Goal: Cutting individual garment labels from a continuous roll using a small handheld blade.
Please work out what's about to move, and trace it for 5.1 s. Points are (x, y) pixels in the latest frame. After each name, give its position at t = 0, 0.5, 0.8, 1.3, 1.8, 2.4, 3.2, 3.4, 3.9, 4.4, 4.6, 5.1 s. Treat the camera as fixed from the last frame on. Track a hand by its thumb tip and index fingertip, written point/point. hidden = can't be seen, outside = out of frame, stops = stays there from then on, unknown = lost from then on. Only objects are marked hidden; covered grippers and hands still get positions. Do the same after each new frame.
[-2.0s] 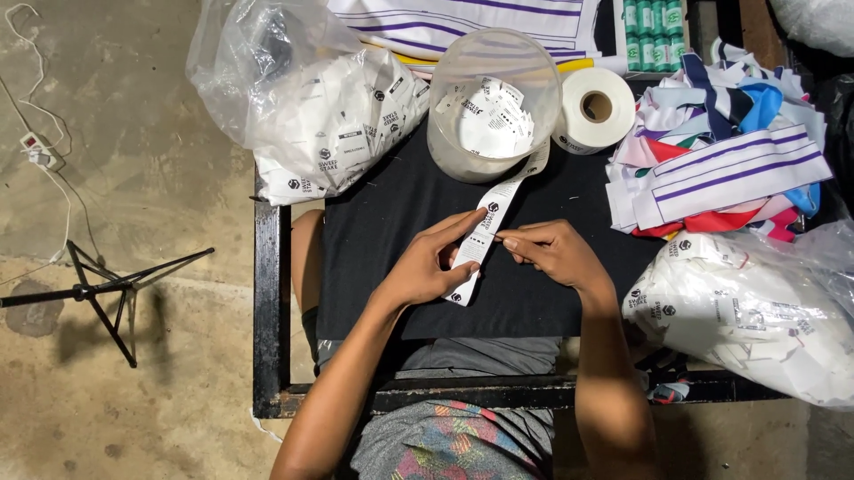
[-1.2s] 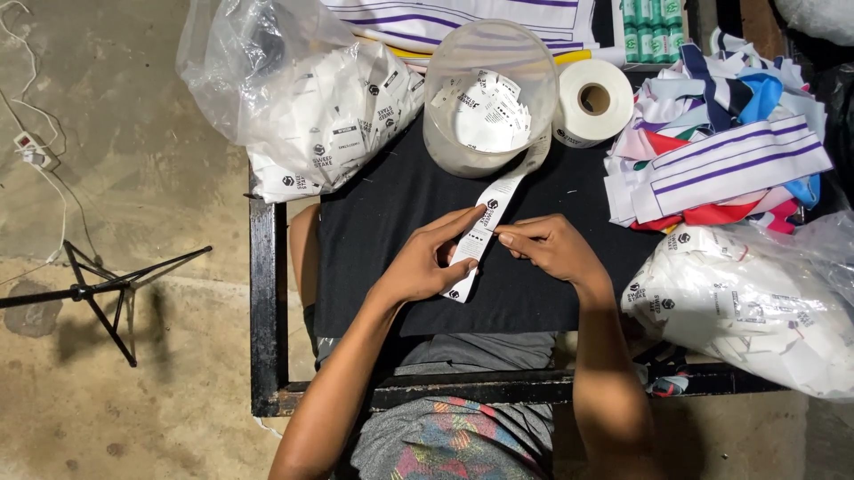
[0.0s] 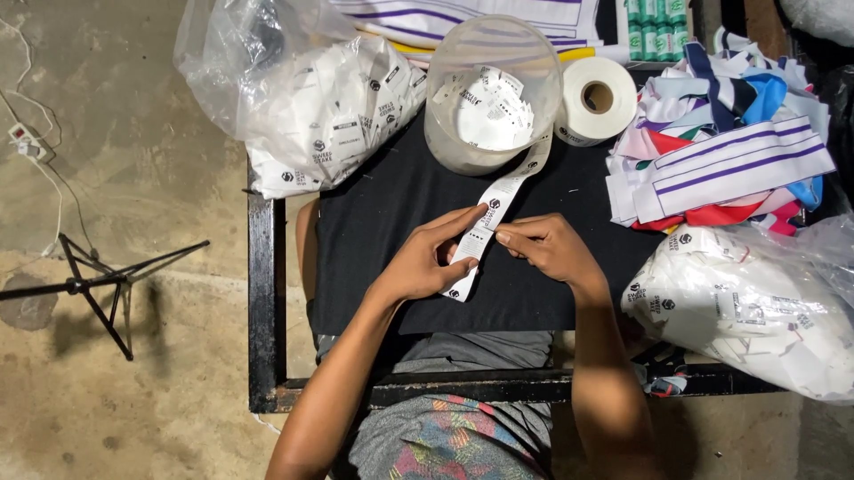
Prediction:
red and green thread snips: (498, 232) (497, 232) (495, 233) (496, 232) (495, 234) (493, 233) (492, 233) (491, 233) (520, 239) (506, 256) (511, 249) (499, 245)
white printed label strip: (490, 217) (489, 216) (490, 218) (490, 218) (492, 218) (491, 217) (493, 219) (494, 218) (521, 190) (528, 188) stops
left hand: (472, 262)/(485, 206) (472, 264)/(484, 206) (473, 264)/(485, 207) (473, 262)/(486, 206) (474, 263)/(487, 208) (473, 265)/(486, 208) (474, 266)/(488, 211) (473, 265)/(488, 211) (468, 262)/(478, 204) (461, 245)/(470, 204) (466, 244)/(472, 197) (476, 256)/(467, 184)
right hand: (503, 236)/(486, 225) (502, 236)/(485, 224) (500, 236)/(484, 223) (500, 235)/(483, 230) (498, 235)/(483, 237) (498, 236)/(486, 242) (493, 234)/(505, 258) (491, 234)/(502, 258) (504, 244)/(495, 231) (489, 254)/(486, 256) (492, 245)/(494, 247) (472, 240)/(476, 231)

